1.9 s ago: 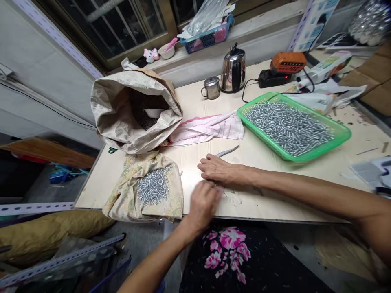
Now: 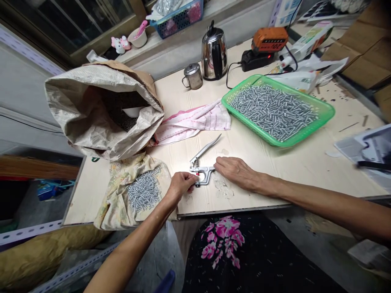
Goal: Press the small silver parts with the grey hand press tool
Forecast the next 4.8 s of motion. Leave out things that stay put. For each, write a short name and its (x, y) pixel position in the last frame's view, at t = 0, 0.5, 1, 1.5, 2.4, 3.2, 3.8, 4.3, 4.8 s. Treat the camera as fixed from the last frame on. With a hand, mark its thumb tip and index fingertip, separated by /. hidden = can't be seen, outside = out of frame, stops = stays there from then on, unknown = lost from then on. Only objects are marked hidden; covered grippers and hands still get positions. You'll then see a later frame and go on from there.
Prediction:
grey hand press tool: (203, 169) (204, 169) (204, 168) (215, 164) (208, 163) (196, 169) (197, 171) (199, 171) (197, 174)
left hand: (199, 177)/(196, 183) (201, 177)/(195, 184) (199, 174)/(195, 174) (218, 170)/(216, 154) (210, 162)/(206, 149) (188, 173)/(189, 176) (178, 167)/(173, 174) (155, 154)/(157, 154) (157, 185)/(158, 186)
right hand: (220, 166)/(220, 172) (220, 173)/(210, 148) (218, 169)/(216, 156) (225, 167)/(222, 156) (219, 161)/(214, 147) (208, 167)/(207, 170) (207, 170)/(209, 172) stops

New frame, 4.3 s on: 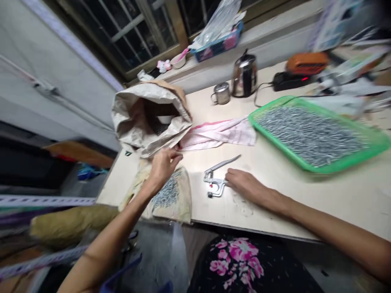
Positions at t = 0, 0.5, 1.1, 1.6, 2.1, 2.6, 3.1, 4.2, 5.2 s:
grey hand press tool: (217, 181) (215, 183) (214, 182) (214, 180) (215, 181) (216, 182) (217, 182) (224, 183) (212, 190)
small silver part: hidden hidden (187, 181) (208, 187) (208, 191) (208, 192) (208, 192) hidden hidden
left hand: (180, 158)/(182, 158) (175, 186)/(176, 188) (186, 183)/(187, 183) (211, 187)/(207, 190) (208, 190)/(205, 195) (212, 192)/(206, 196) (212, 192)/(207, 196) (229, 187)/(231, 167) (221, 219)/(219, 201)
right hand: (226, 182)/(228, 185) (224, 183)/(228, 186) (224, 182)/(228, 187) (229, 181)/(228, 188) (227, 183)/(228, 189) (227, 183)/(227, 189) (229, 190)/(222, 165) (236, 188)/(231, 171) (216, 185)/(215, 186)

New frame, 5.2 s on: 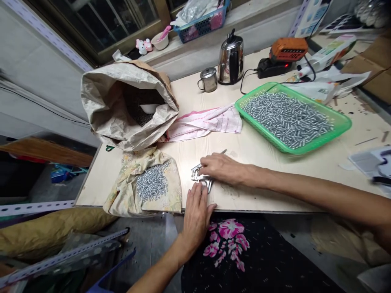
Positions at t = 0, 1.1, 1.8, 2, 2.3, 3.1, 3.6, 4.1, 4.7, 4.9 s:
small silver part: hidden hidden (197, 182) (198, 184) (199, 184) (191, 180) (196, 186) (197, 187) (199, 190) (199, 191)
left hand: (213, 204)/(210, 187) (166, 178)/(164, 180) (201, 185)/(198, 187) (204, 186)/(200, 186) (205, 189)/(202, 187) (195, 184)/(191, 182) (197, 185)/(195, 188) (199, 187)/(197, 189) (203, 190)/(196, 194) (202, 190)/(195, 195)
right hand: (207, 172)/(206, 174) (235, 156)/(231, 149) (202, 181)/(199, 181) (199, 183)/(199, 184) (201, 184)/(201, 187) (223, 177)/(224, 183) stops

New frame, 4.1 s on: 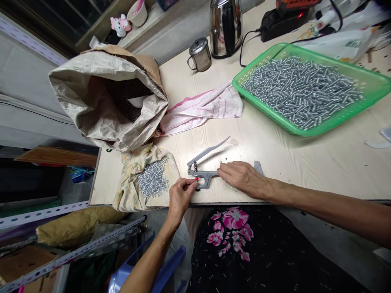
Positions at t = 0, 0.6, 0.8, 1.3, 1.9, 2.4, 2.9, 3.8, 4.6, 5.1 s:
grey hand press tool: (203, 173) (203, 176) (204, 177) (203, 177) (204, 177) (204, 177) (211, 175) (207, 165) (201, 173) (197, 175)
left hand: (198, 182)/(197, 184) (202, 185)/(196, 189) (201, 186)/(195, 190) (200, 187)/(195, 192) (201, 187)/(197, 192) (202, 186)/(197, 192) (218, 180)/(214, 159) (219, 161)/(215, 163) (235, 189)/(229, 170) (227, 188)/(225, 174)
right hand: (225, 171)/(225, 179) (224, 171)/(224, 178) (224, 172)/(224, 178) (225, 172)/(224, 177) (220, 177)/(217, 165) (220, 177)/(212, 155) (222, 178)/(218, 162) (217, 161)/(224, 160) (202, 162)/(202, 163) (189, 168)/(187, 173)

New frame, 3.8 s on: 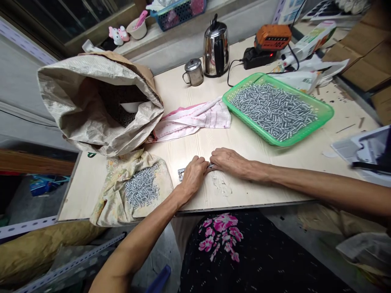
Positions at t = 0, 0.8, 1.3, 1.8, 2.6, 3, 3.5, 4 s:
grey hand press tool: (199, 172) (192, 180) (189, 182) (196, 180) (195, 180) stops
small silver part: hidden hidden hidden hidden (184, 186) (186, 190) (187, 194) (188, 194)
left hand: (211, 168)/(207, 169) (226, 194)/(220, 176) (218, 193)/(217, 180) (157, 169)/(155, 169) (183, 189)/(184, 191) (187, 190)/(186, 194) (192, 191)/(187, 197) (193, 191)/(187, 198)
right hand: (209, 168)/(215, 166) (195, 169)/(195, 169) (184, 174)/(181, 179) unknown

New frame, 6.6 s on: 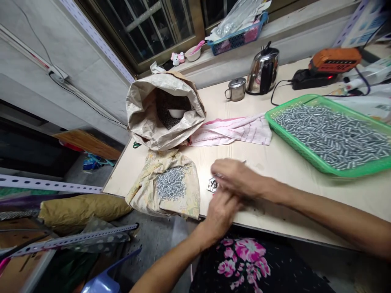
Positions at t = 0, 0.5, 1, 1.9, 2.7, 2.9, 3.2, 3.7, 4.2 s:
grey hand press tool: (214, 186) (221, 193) (221, 192) (220, 193) (219, 195) (218, 195) (219, 195) (219, 195) (226, 195)
left hand: (237, 202)/(238, 195) (189, 167)/(189, 167) (188, 165)/(188, 167) (216, 195)/(212, 198) (220, 200)/(213, 202) (218, 200)/(212, 203) (217, 200)/(212, 204) (216, 199)/(211, 205) (238, 199)/(241, 177)
right hand: (217, 175)/(217, 179) (298, 154)/(284, 147) (245, 192)/(247, 198) (245, 197)/(245, 203) (245, 198)/(244, 205) (242, 200)/(242, 198) (242, 202)/(234, 171) (242, 195)/(232, 176) (244, 202)/(241, 179)

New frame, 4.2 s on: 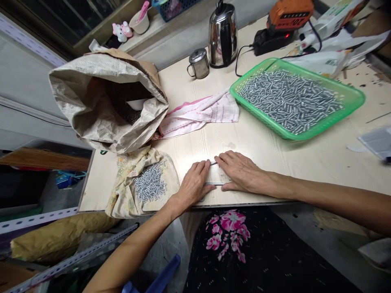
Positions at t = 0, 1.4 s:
grey hand press tool: (206, 181) (197, 178)
left hand: (215, 184)/(215, 162) (236, 199)/(228, 179)
right hand: (220, 186)/(215, 165) (201, 170)/(200, 171)

